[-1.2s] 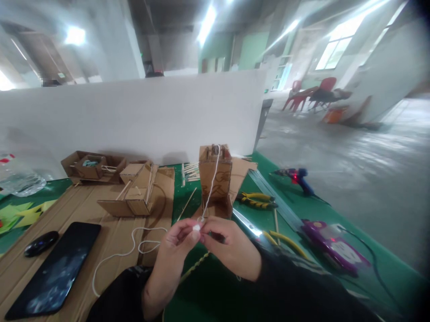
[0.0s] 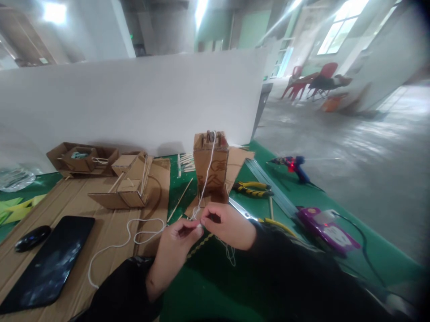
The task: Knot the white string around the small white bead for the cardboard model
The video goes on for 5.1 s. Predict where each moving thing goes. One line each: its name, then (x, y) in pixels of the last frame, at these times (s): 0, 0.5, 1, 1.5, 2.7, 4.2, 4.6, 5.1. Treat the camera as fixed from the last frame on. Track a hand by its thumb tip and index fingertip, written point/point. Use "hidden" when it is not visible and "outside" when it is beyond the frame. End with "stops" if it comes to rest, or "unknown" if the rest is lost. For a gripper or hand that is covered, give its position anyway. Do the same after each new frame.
small white bead: (200, 226) (199, 223) (197, 225) (193, 219) (199, 224) (200, 225) (198, 225) (196, 222)
thin white string: (230, 253) (229, 253) (228, 257) (226, 259) (226, 247) (227, 249) (226, 246) (226, 244)
left hand: (201, 227)/(200, 226) (201, 225)/(202, 220) (201, 225)/(199, 225) (192, 221)/(192, 217) (200, 225)/(201, 220) (200, 226)/(203, 222) (200, 225)/(198, 220) (197, 223)/(198, 216)
right hand: (204, 218)/(203, 225) (202, 215)/(202, 222) (201, 222)/(201, 229) (197, 226)/(200, 233) (199, 213)/(203, 222) (205, 211)/(205, 216) stops

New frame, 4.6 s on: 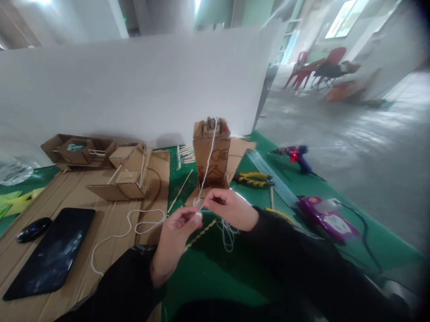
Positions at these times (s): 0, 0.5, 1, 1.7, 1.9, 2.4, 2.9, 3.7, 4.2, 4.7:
thin white string: (227, 234) (227, 233) (227, 242) (227, 247) (227, 244) (228, 238) (225, 234) (218, 240) (221, 232) (221, 231)
right hand: (204, 202)/(205, 208) (205, 202)/(206, 208) (203, 212)/(202, 219) (198, 219)/(202, 226) (198, 217)/(201, 222) (204, 210)/(203, 215) (204, 206)/(205, 213) (198, 219)/(200, 228) (204, 207)/(203, 212) (204, 205)/(204, 210)

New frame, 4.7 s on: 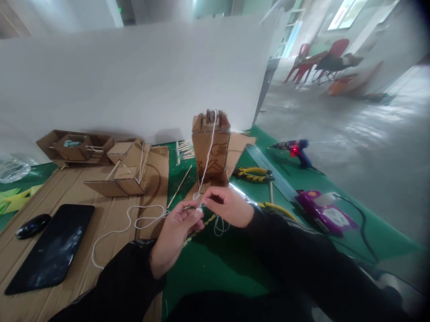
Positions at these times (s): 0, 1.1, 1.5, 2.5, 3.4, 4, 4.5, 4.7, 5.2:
small white bead: (200, 211) (195, 204) (196, 206) (196, 207) (195, 207) (200, 214) (204, 217) (205, 219) (200, 212)
thin white string: (220, 225) (217, 232) (215, 234) (216, 233) (202, 211) (217, 229) stops
left hand: (202, 212)/(199, 205) (195, 206)/(196, 202) (197, 208)/(197, 202) (198, 208)/(195, 209) (196, 208)/(196, 203) (200, 215)/(195, 208) (204, 218)/(202, 216) (206, 220)/(203, 219) (201, 215)/(199, 207)
right hand: (204, 200)/(204, 205) (200, 211)/(199, 215) (202, 214)/(204, 219) (204, 209)/(202, 213) (203, 212)/(202, 215) (202, 208)/(199, 213) (199, 209)/(202, 211) (200, 210)/(201, 213) (200, 204)/(202, 208)

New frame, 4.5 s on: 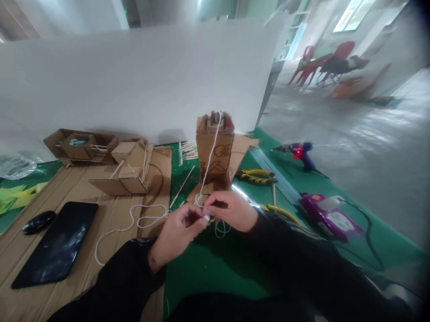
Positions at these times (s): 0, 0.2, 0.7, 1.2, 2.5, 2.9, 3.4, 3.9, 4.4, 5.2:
small white bead: (207, 217) (208, 220) (203, 213) (194, 204) (203, 216) (207, 216) (205, 212) (203, 210) (205, 213) (199, 207)
thin white string: (221, 228) (220, 229) (220, 230) (219, 233) (221, 232) (222, 229) (220, 229) (210, 231) (205, 233) (208, 229)
left hand: (206, 219)/(204, 216) (209, 221)/(205, 219) (204, 215)/(202, 207) (194, 206)/(195, 199) (204, 220)/(196, 219) (200, 216)/(202, 219) (196, 213)/(201, 210) (191, 209)/(195, 214) (203, 214)/(201, 206) (198, 211)/(199, 207)
right hand: (202, 209)/(205, 212) (203, 211)/(204, 213) (203, 205)/(204, 209) (203, 209)/(204, 214) (202, 222)/(201, 219) (206, 216)/(203, 217) (207, 211)/(203, 212) (205, 209)/(201, 209) (205, 209)/(199, 211) (198, 205)/(199, 212)

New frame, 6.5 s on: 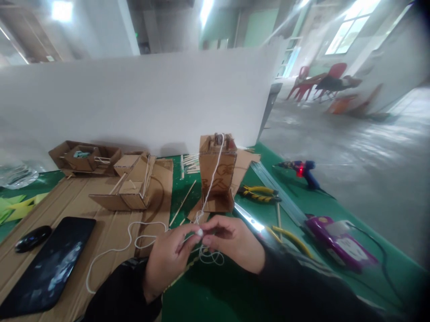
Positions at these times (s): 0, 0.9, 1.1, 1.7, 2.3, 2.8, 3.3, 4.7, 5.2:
small white bead: (200, 233) (206, 243) (205, 243) (206, 244) (207, 244) (207, 244) (204, 241) (203, 232) (202, 236)
left hand: (196, 237)/(200, 230) (200, 245)/(204, 240) (200, 244)/(207, 235) (202, 247)/(208, 238) (203, 246)/(209, 237) (202, 247)/(209, 238) (199, 243)/(205, 236) (200, 241)/(203, 245) (200, 240)/(204, 231)
right hand: (201, 239)/(201, 232) (207, 244)/(204, 246) (209, 243)/(204, 245) (208, 251)/(202, 250) (207, 248)/(202, 252) (210, 249)/(196, 253) (205, 244)/(187, 241) (205, 232)/(200, 234) (205, 236)/(199, 241)

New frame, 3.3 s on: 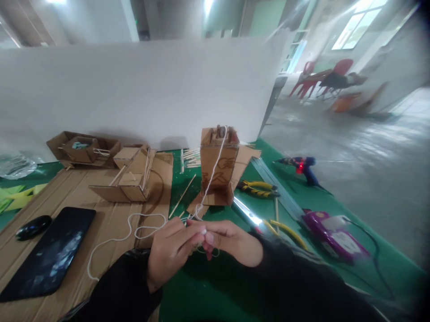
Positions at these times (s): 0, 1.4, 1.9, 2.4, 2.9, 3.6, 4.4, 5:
small white bead: (204, 232) (202, 223) (201, 227) (202, 228) (201, 228) (201, 229) (200, 227) (197, 224)
right hand: (205, 235)/(186, 231) (205, 224)/(200, 226) (204, 227)/(198, 232) (205, 223)/(200, 231) (204, 225)/(200, 231) (204, 228)/(201, 230) (202, 224)/(200, 230) (204, 220)/(199, 226)

